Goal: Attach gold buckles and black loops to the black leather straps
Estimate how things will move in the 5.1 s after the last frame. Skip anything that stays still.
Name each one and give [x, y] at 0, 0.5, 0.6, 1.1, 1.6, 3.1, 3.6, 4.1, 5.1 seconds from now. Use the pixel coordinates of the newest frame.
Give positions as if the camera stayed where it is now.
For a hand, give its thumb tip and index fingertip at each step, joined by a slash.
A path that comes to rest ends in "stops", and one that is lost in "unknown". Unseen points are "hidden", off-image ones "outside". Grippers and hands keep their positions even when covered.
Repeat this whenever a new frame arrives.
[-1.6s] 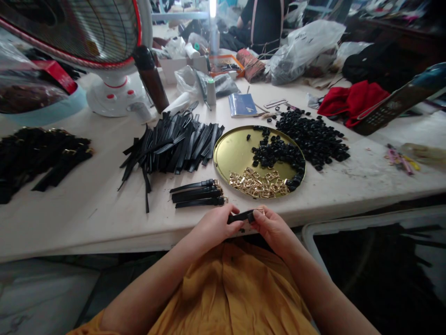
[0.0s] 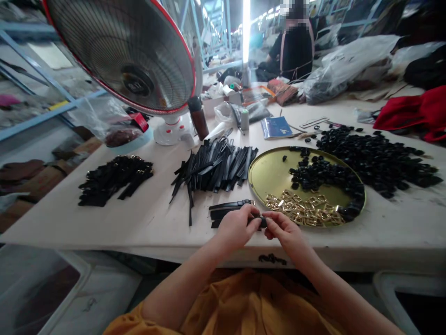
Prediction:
black leather strap with gold buckle: [259, 221] [235, 218] stops
black leather strap: hidden hidden [205, 172] [266, 211] [276, 214] [285, 228] [287, 221] [279, 209] [278, 218]
small black loop: hidden hidden hidden hidden [317, 180] [292, 226] [296, 217] hidden hidden
left hand: [259, 220]/[258, 214] [220, 182]/[215, 180] [218, 181]/[214, 180] [270, 204]/[257, 206] [286, 213]/[286, 210] [284, 234]/[284, 243] [281, 224]/[282, 212] [277, 211]/[277, 219] [276, 222]/[274, 231]
right hand: [265, 219]/[262, 216] [268, 219]/[267, 208] [267, 221]/[265, 211] [281, 207]/[274, 197] [316, 182]/[312, 178] [293, 229]/[291, 222] [296, 215]/[286, 213] [296, 194]/[296, 194] [300, 201]/[305, 200]

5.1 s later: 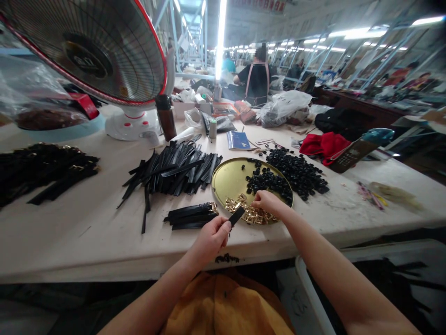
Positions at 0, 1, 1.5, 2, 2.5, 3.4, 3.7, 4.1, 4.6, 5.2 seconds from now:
black leather strap: [233, 219] [239, 211] [245, 220] [246, 235] [240, 230] [233, 206] [232, 214] [240, 226] [240, 227] [235, 233]
gold buckle: [254, 203] [250, 207] [239, 223] [239, 232] [235, 228] hidden hidden hidden [230, 227] [244, 229]
small black loop: hidden hidden hidden hidden hidden [241, 200] [239, 210] [245, 225] [246, 225] hidden
left hand: [231, 222]/[230, 231] [238, 215]/[237, 225] [244, 226]/[241, 233] [243, 236]/[239, 245] [243, 234]/[238, 228] [236, 206]/[237, 213] [236, 216]/[238, 223] [242, 230]/[242, 239] [235, 234]/[238, 213] [239, 235]/[235, 234]
right hand: [253, 204]/[256, 204] [253, 208]/[252, 206] [246, 223]/[246, 228] [247, 236]/[249, 242] [245, 230]/[243, 240] [239, 203]/[241, 199] [243, 211]/[242, 210] [247, 224]/[245, 220] [250, 223]/[243, 230] [242, 231]/[245, 236]

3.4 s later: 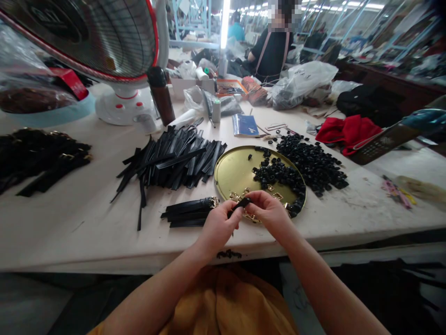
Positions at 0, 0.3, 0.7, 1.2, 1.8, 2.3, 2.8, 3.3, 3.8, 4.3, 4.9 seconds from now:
black leather strap: [237, 207] [236, 217] [245, 231] [245, 233] [239, 238] [242, 244] [246, 256] [251, 263] [229, 283] [246, 264] [238, 267]
gold buckle: hidden hidden hidden [233, 231] [249, 233] [258, 236] [263, 250] [266, 263] hidden hidden hidden
small black loop: [247, 200] [245, 212] [251, 230] [252, 231] hidden hidden hidden hidden hidden hidden hidden
left hand: [242, 208]/[242, 215] [241, 221]/[242, 228] [248, 237]/[247, 246] [239, 240]/[243, 214] [243, 239]/[238, 238] [243, 251]/[243, 246] [251, 268]/[246, 261] [248, 266]/[248, 265] [245, 269]/[250, 269] [244, 266]/[239, 281] [241, 272]/[236, 281]
right hand: [245, 204]/[247, 198] [249, 215]/[248, 212] [254, 230]/[251, 224] [257, 230]/[249, 236] [248, 237]/[250, 242] [249, 239]/[251, 230] [251, 249]/[253, 243] [249, 259]/[248, 257] [247, 265]/[244, 268] [249, 265]/[244, 256] [246, 260]/[240, 250]

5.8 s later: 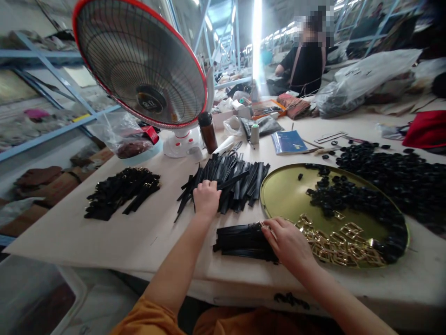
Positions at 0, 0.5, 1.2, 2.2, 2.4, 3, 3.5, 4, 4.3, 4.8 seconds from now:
black leather strap: [224, 183] [266, 252] [309, 324] [323, 276] [317, 271] [284, 293] [287, 252] [310, 257] [313, 271] [324, 283]
gold buckle: hidden hidden hidden hidden hidden [308, 218] [307, 249] [313, 256] [325, 260] [323, 287]
small black loop: hidden hidden [329, 209] [327, 270] [313, 270] hidden hidden hidden hidden hidden
left hand: [222, 194]/[219, 191] [283, 261]/[276, 254] [307, 255]/[329, 265] [320, 282]/[315, 259] [314, 272]/[312, 260] [295, 259]/[294, 264] [306, 246]/[301, 252] [314, 262]/[317, 275] [316, 277]/[319, 287] [326, 292]/[319, 299]
right hand: [263, 229]/[263, 227] [306, 244]/[300, 241] [331, 213]/[328, 210] [324, 271]/[321, 269] [321, 271]/[316, 263] [309, 218]/[309, 220] [306, 255]/[303, 244] [317, 255]/[311, 247] [326, 259]/[324, 256] [334, 278]/[335, 294]

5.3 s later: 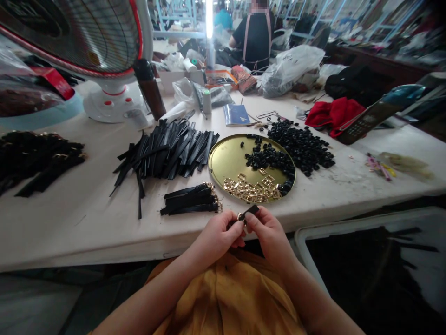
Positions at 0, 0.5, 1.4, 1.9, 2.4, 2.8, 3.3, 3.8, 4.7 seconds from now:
black leather strap: [245, 215] [244, 212] [241, 206] [246, 212] [239, 205] [235, 197] [236, 193] [242, 187] [240, 195]
small black loop: hidden hidden hidden hidden hidden [276, 159] [260, 164] [249, 185] [248, 190]
left hand: [246, 223]/[242, 230] [244, 216]/[240, 224] [239, 214]/[237, 217] [245, 217]/[239, 226] [244, 208]/[244, 213] [240, 197]/[237, 205] [239, 194]/[237, 201] [242, 188]/[243, 193] [244, 196]/[245, 202]
right hand: [247, 215]/[249, 222] [246, 211]/[248, 212] [244, 203]/[247, 212] [245, 214]/[249, 218] [269, 184]/[267, 189] [274, 159]/[272, 160] [260, 165]/[261, 165] [250, 185]/[246, 187] [252, 189]/[249, 189]

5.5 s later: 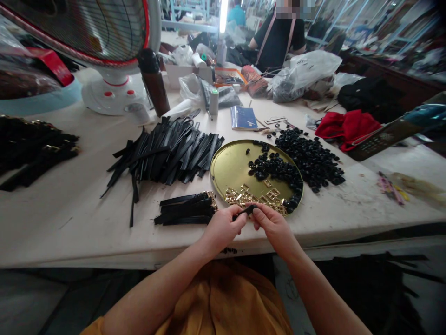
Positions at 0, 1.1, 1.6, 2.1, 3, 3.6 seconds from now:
black leather strap: [242, 213] hidden hidden [248, 227] [242, 233] [240, 249]
gold buckle: hidden hidden hidden hidden [262, 228] [258, 249]

